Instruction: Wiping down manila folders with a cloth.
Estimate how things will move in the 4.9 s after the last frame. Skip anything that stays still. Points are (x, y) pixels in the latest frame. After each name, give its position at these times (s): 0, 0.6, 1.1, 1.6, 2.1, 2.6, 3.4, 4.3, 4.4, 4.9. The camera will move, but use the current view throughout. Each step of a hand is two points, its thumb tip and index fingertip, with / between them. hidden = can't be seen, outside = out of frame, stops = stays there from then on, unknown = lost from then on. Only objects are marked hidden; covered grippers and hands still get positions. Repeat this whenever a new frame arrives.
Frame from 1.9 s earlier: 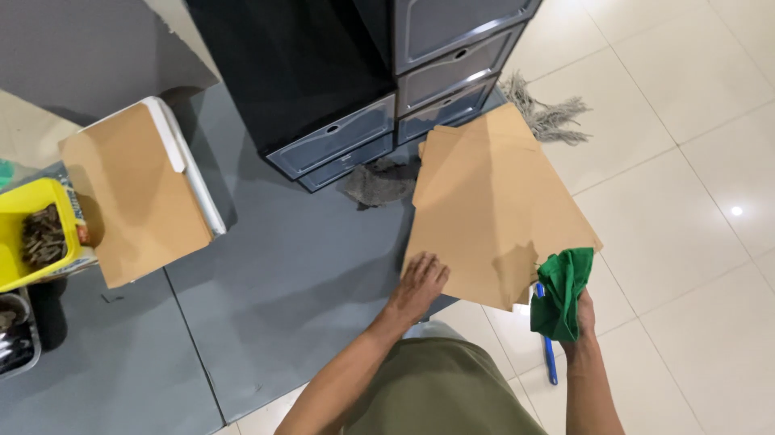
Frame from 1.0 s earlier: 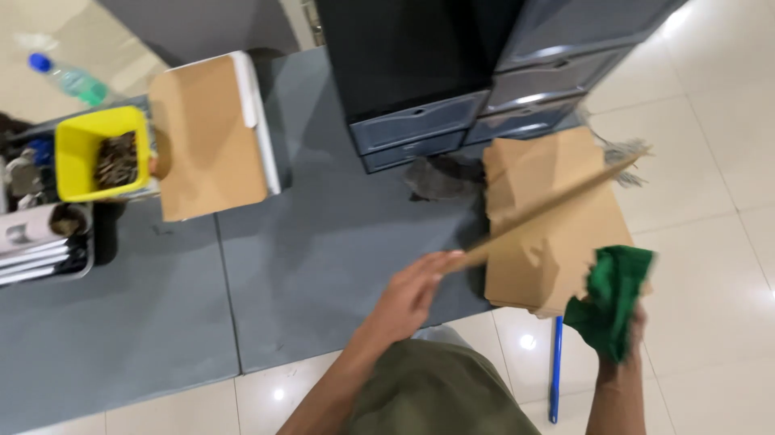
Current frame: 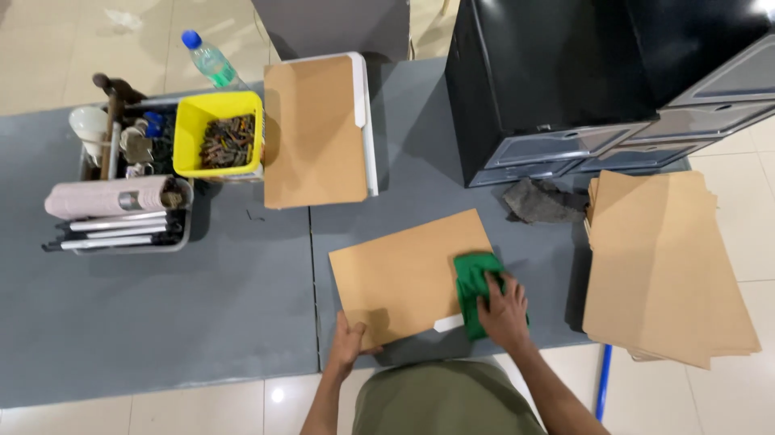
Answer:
green cloth: (477, 288) (462, 285) (369, 299) (427, 236) (335, 265) (451, 244) (432, 267) (457, 279) (469, 270) (425, 241)
left hand: (361, 322)/(358, 311) (359, 322)/(356, 309) (357, 317)/(354, 300) (354, 317)/(353, 300) (353, 314)/(348, 293) (355, 319)/(353, 301) (340, 295)/(349, 297) (340, 290)/(348, 301) (342, 290)/(347, 306) (341, 293)/(352, 296)
right hand: (479, 297)/(489, 271) (464, 293)/(472, 272) (372, 319)/(356, 295) (431, 253)/(430, 225) (333, 281)/(329, 257) (456, 256)/(452, 233) (449, 286)/(438, 261) (468, 296)/(464, 273) (480, 286)/(477, 263) (419, 256)/(425, 228)

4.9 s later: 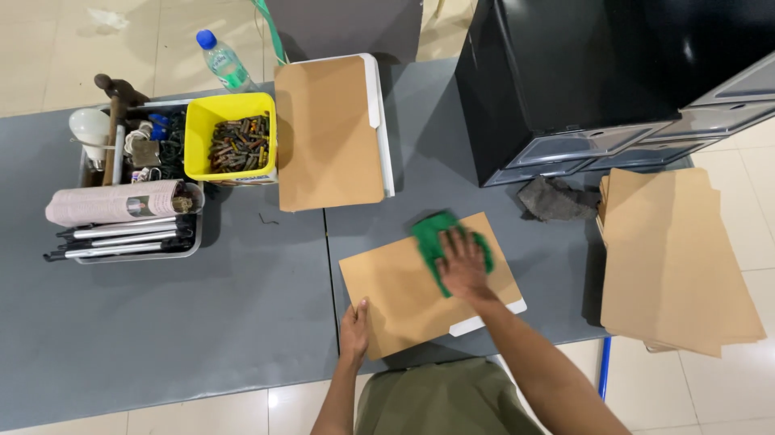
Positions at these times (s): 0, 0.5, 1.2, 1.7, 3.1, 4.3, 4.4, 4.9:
green cloth: (446, 245) (398, 299) (523, 276) (524, 298) (477, 277) (472, 269) (492, 269) (493, 290)
manila folder: (430, 285) (439, 285) (450, 264) (419, 289) (422, 286) (422, 284) (424, 282) (347, 139)
left hand: (363, 300)/(372, 302) (365, 304)/(371, 304) (388, 300)/(390, 291) (351, 336)/(374, 327) (361, 320)/(358, 314) (379, 309)/(382, 307) (382, 305)/(389, 301) (315, 237)/(332, 193)
right hand: (439, 261)/(445, 232) (402, 322)/(391, 294) (537, 270)/(527, 263) (522, 296)/(518, 288) (471, 291)/(484, 266) (485, 278)/(483, 259) (502, 282)/(502, 258) (505, 296)/(507, 277)

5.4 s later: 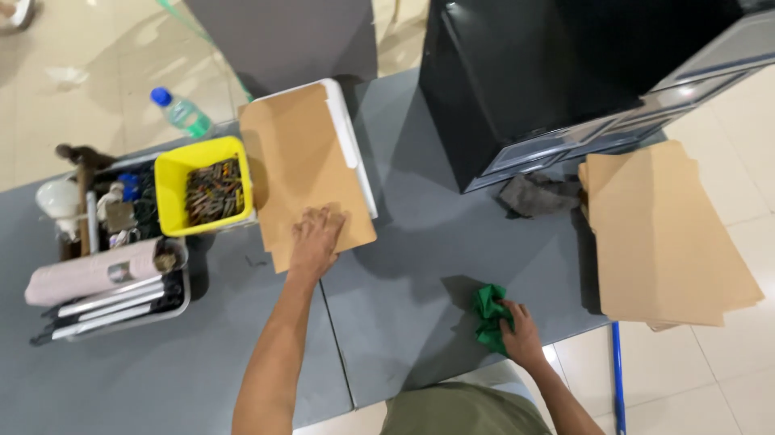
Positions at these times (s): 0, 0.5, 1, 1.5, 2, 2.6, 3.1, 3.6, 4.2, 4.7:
green cloth: (492, 317) (482, 316) (613, 344) (649, 360) (644, 360) (646, 360) (661, 357) (575, 315) (528, 299) (428, 314)
manila folder: (664, 234) (664, 234) (664, 234) (664, 234) (666, 226) (766, 227) (635, 228) (487, 293) (449, 290) (442, 286)
left hand: (338, 255)/(347, 213) (324, 238)/(323, 198) (389, 262)/(395, 251) (602, 314)/(636, 287) (614, 303)/(622, 299) (705, 314)/(714, 285) (520, 286)/(511, 269) (411, 327)/(408, 316) (391, 329)/(385, 322) (390, 329)/(382, 323)
right hand: (504, 319)/(505, 299) (496, 321)/(492, 301) (638, 329)/(642, 334) (669, 349)/(652, 335) (649, 349)/(633, 338) (655, 348)/(640, 343) (664, 346)/(650, 337) (583, 303)/(581, 291) (530, 307)/(527, 280) (428, 337)/(422, 306)

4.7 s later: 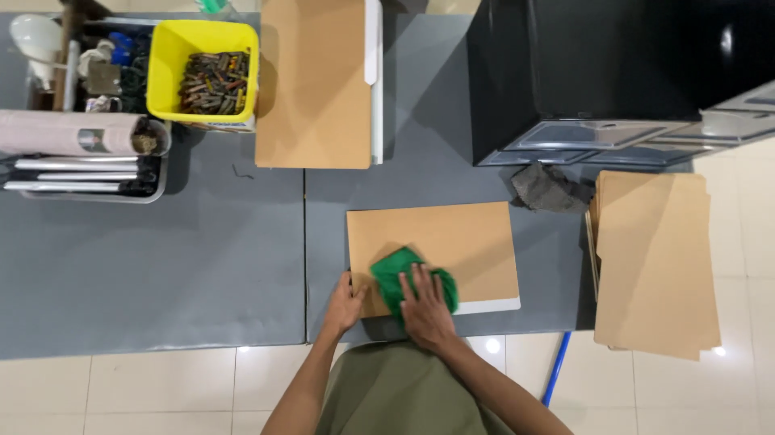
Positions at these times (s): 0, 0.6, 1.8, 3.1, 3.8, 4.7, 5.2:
green cloth: (408, 282) (464, 230) (393, 281) (463, 290) (534, 311) (368, 278) (445, 203)
manila folder: (432, 259) (431, 261) (431, 257) (439, 260) (421, 282) (407, 242) (408, 247)
left hand: (365, 286)/(358, 279) (364, 286)/(360, 279) (363, 283)/(358, 268) (365, 288)/(365, 278) (330, 299)/(343, 296) (334, 281)/(323, 261) (334, 280)/(322, 261)
right hand: (402, 303)/(404, 273) (445, 241)/(465, 216) (394, 299)/(382, 275) (480, 300)/(473, 282) (552, 304)/(533, 297) (372, 295)/(361, 272) (427, 217)/(437, 189)

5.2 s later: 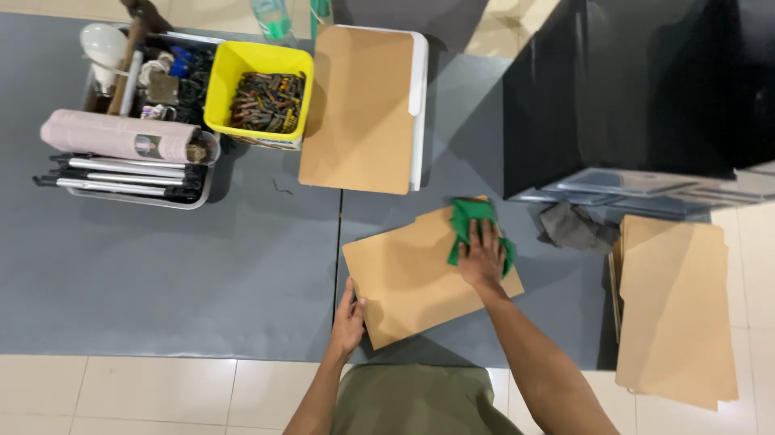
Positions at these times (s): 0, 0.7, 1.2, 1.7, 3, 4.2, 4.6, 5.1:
green cloth: (477, 232) (434, 283) (452, 295) (495, 318) (509, 344) (526, 349) (608, 387) (607, 431)
manila folder: (431, 272) (435, 271) (432, 284) (382, 109) (371, 116) (390, 115) (379, 115) (379, 115)
left hand: (363, 297)/(350, 277) (365, 296)/(356, 273) (380, 303)/(385, 294) (328, 200)/(357, 153) (354, 200)/(371, 158) (404, 203)/(414, 186) (526, 278)/(533, 275) (616, 363)/(651, 351)
right hand: (458, 243)/(470, 218) (435, 303)/(425, 282) (462, 295)/(460, 282) (503, 317)/(501, 307) (518, 344)/(518, 336) (545, 347)/(533, 340) (634, 379)/(635, 386) (626, 421)/(611, 411)

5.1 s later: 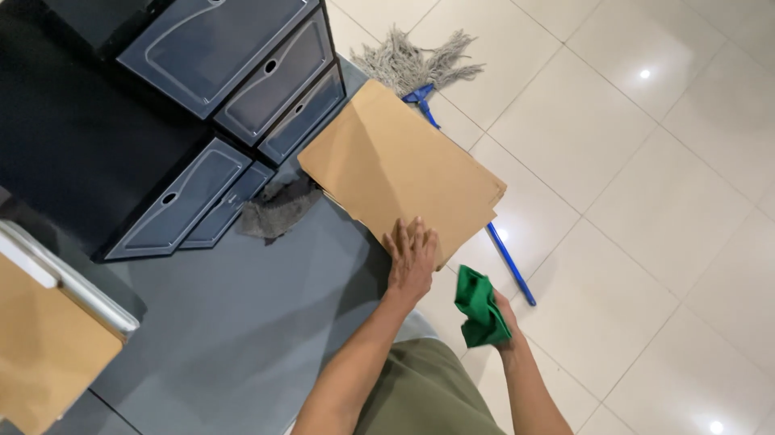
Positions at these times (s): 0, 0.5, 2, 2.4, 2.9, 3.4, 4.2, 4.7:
green cloth: (480, 307) (519, 265) (304, 316) (243, 330) (255, 309) (208, 372) (236, 331) (279, 370)
manila folder: (400, 175) (389, 173) (272, 340) (278, 340) (269, 344) (272, 339) (268, 341) (273, 336)
left hand: (422, 264)/(431, 230) (397, 264)/(407, 235) (248, 417)/(233, 403) (251, 415)/(236, 403) (244, 417)/(234, 404) (248, 416)/(233, 399) (239, 417)/(233, 399) (241, 411)/(246, 400)
right hand: (486, 284)/(472, 288) (520, 237)/(497, 240) (304, 333)/(294, 305) (245, 353)/(233, 321) (262, 325)/(244, 301) (218, 382)/(198, 360) (247, 347)/(225, 328) (305, 378)/(276, 370)

